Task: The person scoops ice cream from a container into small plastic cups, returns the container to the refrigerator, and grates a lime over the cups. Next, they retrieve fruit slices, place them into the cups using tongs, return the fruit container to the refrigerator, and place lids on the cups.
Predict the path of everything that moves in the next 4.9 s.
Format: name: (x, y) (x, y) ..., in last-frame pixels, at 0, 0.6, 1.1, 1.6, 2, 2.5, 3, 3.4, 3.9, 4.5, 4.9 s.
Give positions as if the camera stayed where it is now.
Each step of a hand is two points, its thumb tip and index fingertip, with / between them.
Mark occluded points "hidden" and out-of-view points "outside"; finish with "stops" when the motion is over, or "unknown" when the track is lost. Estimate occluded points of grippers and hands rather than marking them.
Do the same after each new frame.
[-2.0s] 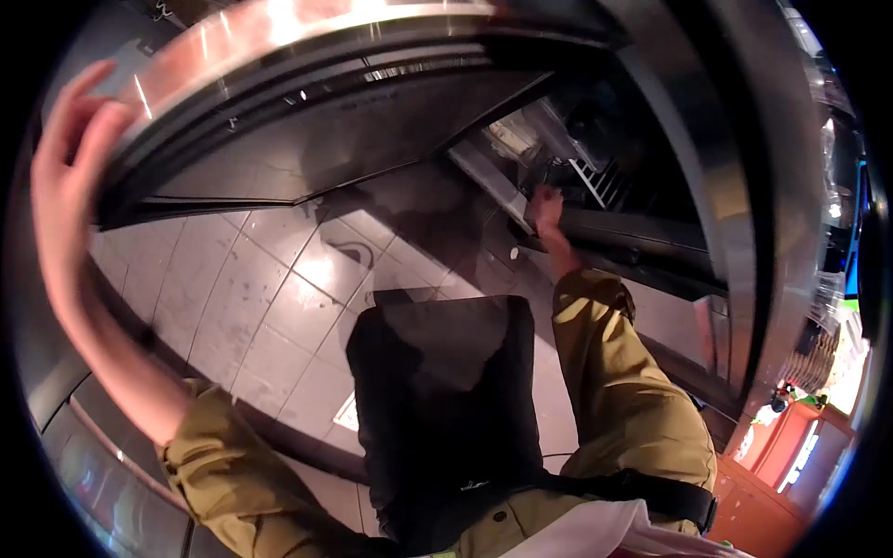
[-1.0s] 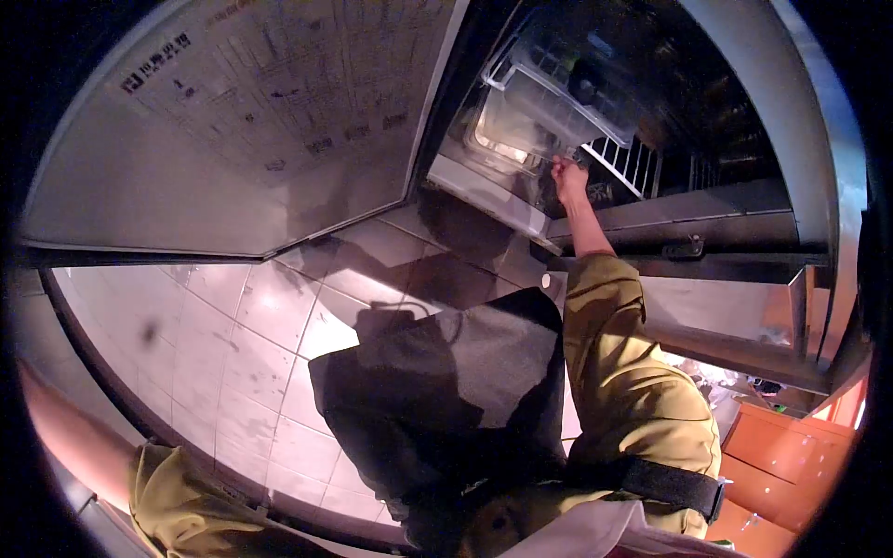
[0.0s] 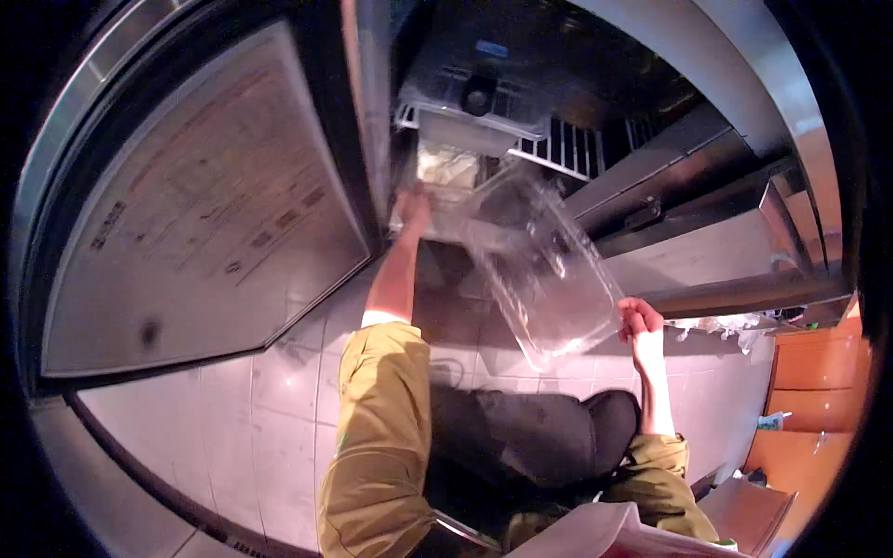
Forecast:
clear rectangular container lid: (541, 265) (715, 340) hidden hidden hidden hidden hidden hidden hidden hidden hidden
clear ice cream container: (449, 181) (458, 195) (457, 445) outside outside (271, 524) (281, 506) (285, 504) (285, 523) outside hidden
metal ice cream scoop: hidden hidden hidden hidden hidden hidden hidden (433, 204) (387, 283) outside hidden
large translucent plastic cup: hidden hidden hidden hidden hidden hidden hidden (432, 189) (378, 249) outside hidden
left hand: (420, 187)/(408, 190) (450, 233)/(443, 228) (451, 525)/(434, 520) outside outside outside outside outside outside unknown
right hand: (633, 306)/(623, 304) (757, 339)/(753, 335) unknown

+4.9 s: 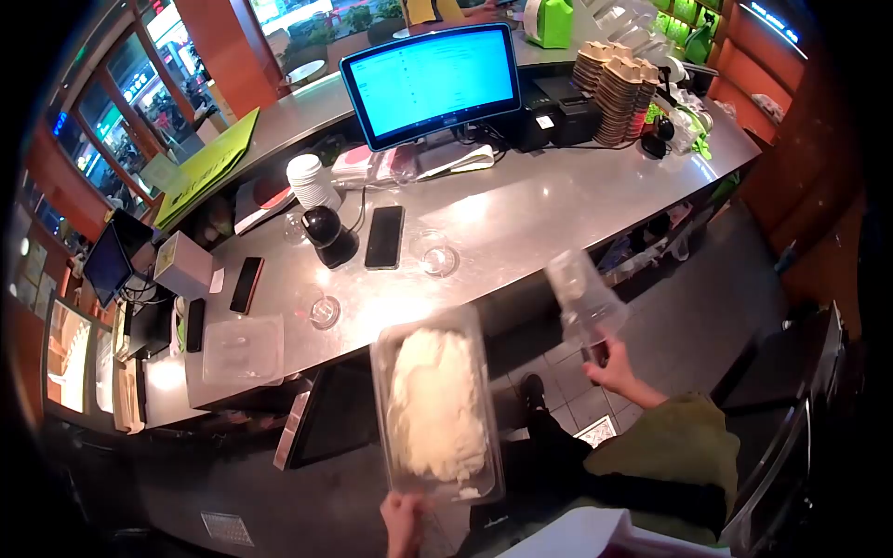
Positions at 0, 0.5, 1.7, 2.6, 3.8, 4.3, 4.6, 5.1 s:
clear ice cream container: (437, 406) (568, 234) (565, 183) stops
metal ice cream scoop: (590, 328) (690, 247) (596, 206) (566, 180) (627, 183) (609, 185) (612, 182) (613, 178)
large translucent plastic cup: (583, 296) (694, 211) (555, 170) (522, 170) (476, 177) stops
small clear plastic cup: (437, 257) (437, 257) (437, 257) (437, 257) (437, 257) (443, 251) (455, 203) (428, 193)
left hand: (419, 497)/(412, 496) (547, 288)/(542, 289) (526, 155)/(538, 155) (482, 167)/(510, 159) (483, 222)/(493, 218) (455, 249)/(404, 254) (457, 241)/(408, 239) (453, 191)/(399, 205)
right hand: (583, 368)/(592, 330) (684, 274)/(691, 247) (600, 219)/(603, 217) (608, 174)/(571, 193) (657, 185)/(624, 200) (630, 199)/(622, 190) (632, 195)/(624, 189) (632, 190)/(624, 187)

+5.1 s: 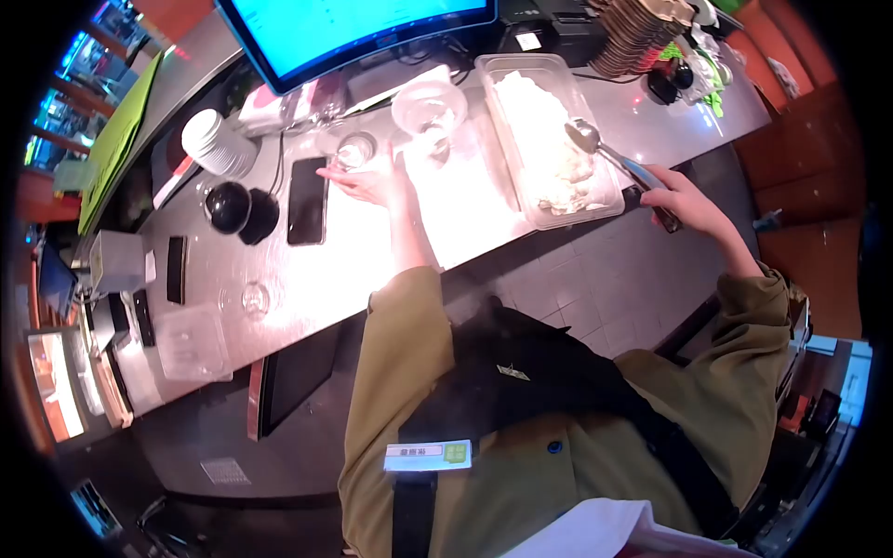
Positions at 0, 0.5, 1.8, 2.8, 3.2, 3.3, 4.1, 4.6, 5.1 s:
metal ice cream scoop: (624, 167) (603, 147) (582, 129) (639, 110) (636, 102) (640, 102) (643, 107) (639, 106) (646, 103)
small clear plastic cup: (354, 149) (341, 154) (531, 229) (558, 96) (554, 91) (554, 90) (566, 85) stops
left hand: (391, 142)/(317, 172) (372, 145)/(316, 168) (543, 223)/(527, 202) (583, 117)/(539, 61) (581, 111)/(535, 52) (582, 110)/(535, 50) (597, 105)/(545, 38) stops
right hand: (649, 199)/(635, 181) (627, 174)/(615, 166) (610, 122)/(591, 137) (682, 167)/(655, 114) (685, 163)/(657, 103) (687, 165)/(659, 104) (686, 171)/(662, 111) (684, 166)/(659, 109) (695, 173)/(659, 113)

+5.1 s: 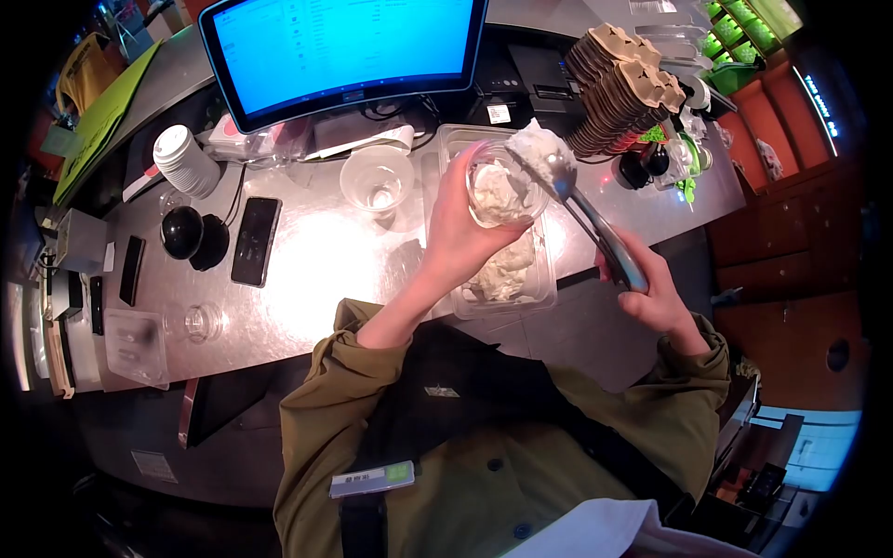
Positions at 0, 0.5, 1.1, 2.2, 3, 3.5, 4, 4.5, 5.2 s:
metal ice cream scoop: (589, 219) (542, 243) (511, 238) (539, 244) (556, 242) (546, 244) (556, 242) (592, 249) (600, 260)
small clear plastic cup: (504, 188) (322, 274) (313, 258) stops
small clear plastic cup: (199, 322) (199, 322) hidden hidden (188, 318) (179, 298) (339, 276) (525, 220) (530, 222)
left hand: (530, 223)/(489, 140) (349, 268)/(300, 261) (445, 297)/(422, 263) (464, 293)/(446, 258) (188, 301)/(164, 341) (188, 277)/(150, 313) (358, 277)/(314, 236) (532, 253)/(507, 179) (539, 253)/(515, 173)
right hand: (622, 301)/(601, 231) (573, 261)/(563, 264) (509, 244)/(522, 258) (573, 247)/(530, 261) (599, 264)/(541, 253) (588, 266)/(541, 258) (598, 285)/(540, 258) (614, 323)/(602, 260) (621, 334)/(614, 268)

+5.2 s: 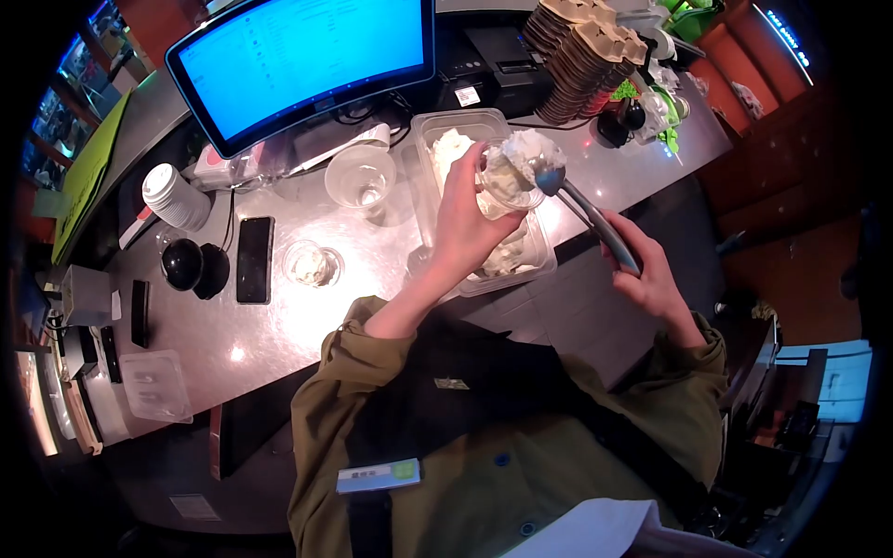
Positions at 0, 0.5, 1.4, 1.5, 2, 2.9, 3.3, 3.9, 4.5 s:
metal ice cream scoop: (586, 209) (593, 209) (545, 176) (548, 182) (537, 196) (356, 188) (416, 259) (394, 437) (353, 366)
large translucent plastic cup: (361, 179) (361, 179) (361, 179) (361, 179) (361, 179) (368, 176) (386, 236) (355, 424) (340, 350)
small clear plastic cup: (508, 183) (503, 182) (220, 324) (215, 343) stops
left hand: (524, 212)/(485, 140) (525, 211)/(484, 141) (236, 315)/(197, 319) (227, 330)/(202, 338) (226, 340)/(204, 359) (357, 225)/(372, 214) (343, 236)/(388, 212) (334, 433)/(349, 413) (334, 380)/(341, 375)
right hand: (621, 278)/(601, 214) (632, 285)/(600, 217) (600, 206)/(538, 195) (597, 205)/(540, 197) (569, 219)/(548, 211) (366, 203)/(370, 166) (447, 287)/(444, 244) (406, 438)/(399, 432) (360, 367)/(358, 366)

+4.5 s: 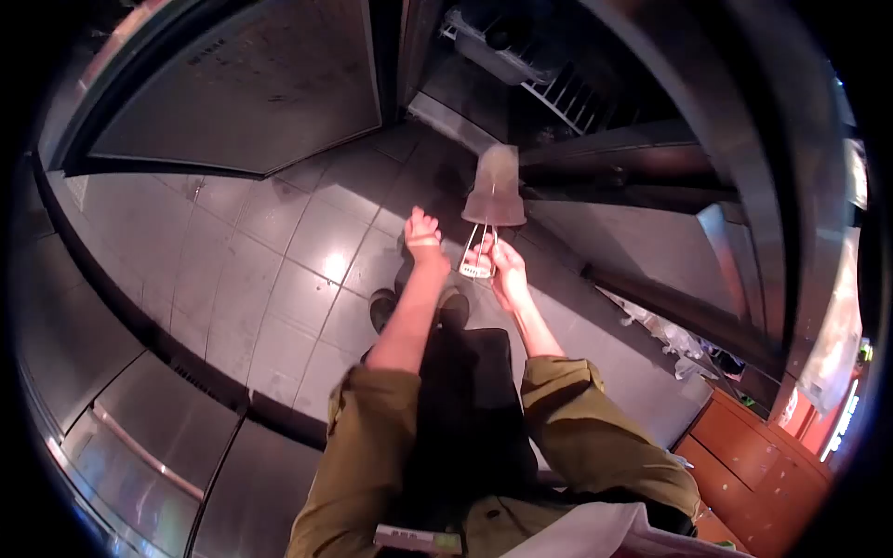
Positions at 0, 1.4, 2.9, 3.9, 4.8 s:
clear rectangular container lid: hidden hidden hidden (357, 263) (350, 243)
clear ice cream container: (834, 335) hidden (771, 515) (471, 158) (432, 151)
metal ice cream scoop: (483, 230) hidden hidden hidden (506, 162)
large translucent plastic cup: (495, 188) hidden hidden hidden (502, 159)
left hand: (411, 208)/(418, 211) (423, 274)/(421, 272) unknown
right hand: (496, 244)/(484, 238) (552, 313)/(549, 295) outside (503, 190)/(506, 191) (397, 208)/(402, 204)

